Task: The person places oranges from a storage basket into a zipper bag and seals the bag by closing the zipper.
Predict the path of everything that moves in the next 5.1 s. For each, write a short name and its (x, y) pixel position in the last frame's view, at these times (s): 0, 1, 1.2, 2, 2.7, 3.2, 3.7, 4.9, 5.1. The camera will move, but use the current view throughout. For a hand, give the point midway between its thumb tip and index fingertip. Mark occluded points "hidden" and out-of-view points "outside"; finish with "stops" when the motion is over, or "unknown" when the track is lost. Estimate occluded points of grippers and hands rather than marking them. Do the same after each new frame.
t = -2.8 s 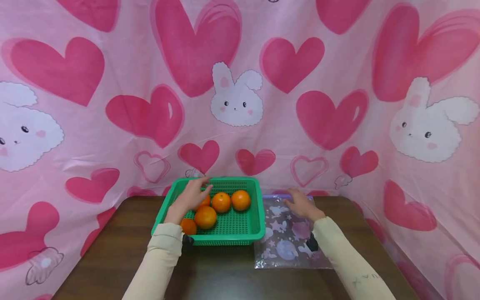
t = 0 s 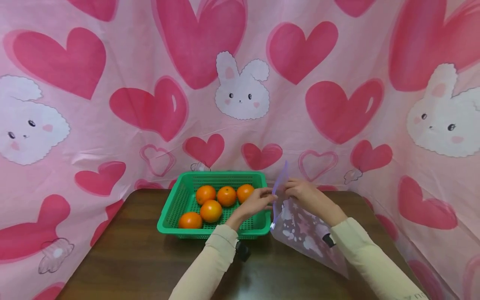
clear patterned bag with purple zipper: (302, 228) (290, 220) (289, 220) (292, 209) (297, 206) (296, 208) (296, 208) (300, 210) (301, 209)
left hand: (278, 195) (276, 194) (276, 193) (269, 193) (261, 194) (265, 196) (271, 199) (260, 202) (249, 198)
right hand: (285, 203) (279, 191) (281, 190) (299, 190) (322, 187) (316, 191) (304, 193) stops

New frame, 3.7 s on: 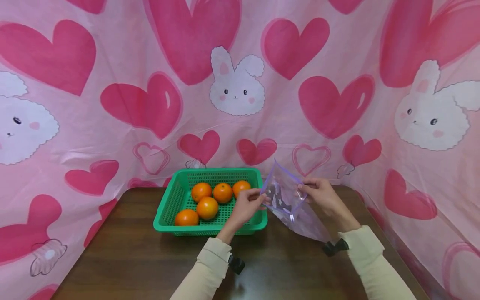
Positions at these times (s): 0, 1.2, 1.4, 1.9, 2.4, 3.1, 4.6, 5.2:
orange: (187, 219) (187, 219) (187, 219) (187, 219) (187, 219) (187, 219) (187, 209) (190, 201)
left hand: (267, 195) (257, 197) (246, 194) (219, 196) (205, 202) (196, 210) (192, 210) (196, 202)

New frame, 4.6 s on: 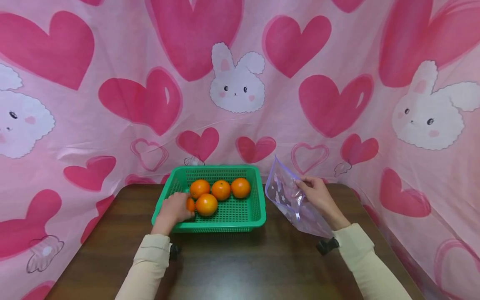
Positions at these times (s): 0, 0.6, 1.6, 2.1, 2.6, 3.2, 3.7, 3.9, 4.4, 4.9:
orange: (186, 206) (190, 198) (208, 191) (224, 191) (238, 190) (250, 188) (258, 184) (262, 185) (267, 186) (270, 189)
left hand: (191, 207) (194, 199) (213, 191) (229, 190) (241, 189) (255, 188) (263, 186) (266, 186) (271, 188) (275, 192)
right hand: (297, 184) (296, 184) (295, 184) (293, 183) (292, 184) (291, 184) (290, 185) (289, 184) (287, 183) (283, 183)

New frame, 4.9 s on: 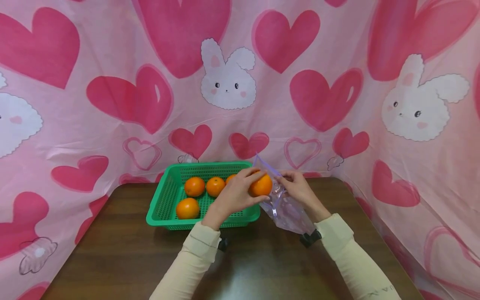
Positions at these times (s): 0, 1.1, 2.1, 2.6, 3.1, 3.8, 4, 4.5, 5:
clear patterned bag with purple zipper: (283, 202) (283, 202) (282, 199) (285, 193) (283, 190) stops
orange: (260, 184) (261, 188) (294, 215) (301, 213) (298, 211) (294, 213) stops
left hand: (268, 187) (269, 190) (265, 191) (238, 190) (219, 191) (199, 198) (197, 199) (196, 205) (197, 210)
right hand: (275, 178) (276, 177) (282, 175) (288, 172) (289, 169) stops

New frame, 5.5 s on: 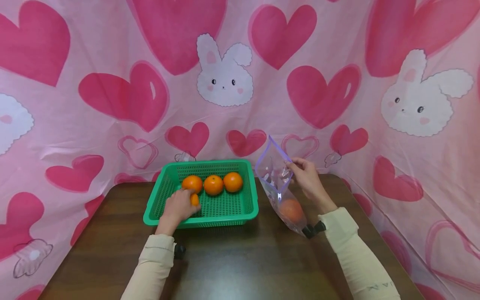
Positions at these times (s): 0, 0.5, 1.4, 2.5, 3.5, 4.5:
clear patterned bag with purple zipper: (280, 186) (279, 188) (278, 187) (276, 188) (278, 189) (282, 195)
orange: (189, 201) (191, 197) (199, 185) (220, 171) (250, 164) (264, 173)
left hand: (196, 202) (197, 195) (207, 183) (229, 169) (257, 162) (268, 174)

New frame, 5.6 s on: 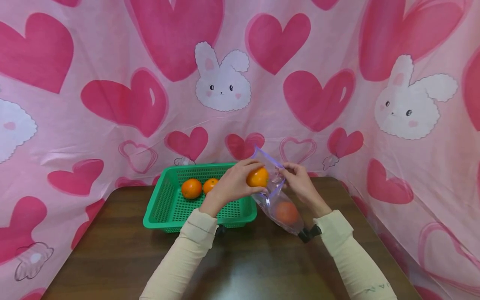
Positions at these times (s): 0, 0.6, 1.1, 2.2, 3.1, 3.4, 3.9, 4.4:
orange: (257, 178) (279, 210) (278, 207) (272, 206) stops
left hand: (266, 179) (265, 179) (253, 176) (218, 181) (197, 188) (194, 187) (192, 180) (193, 184)

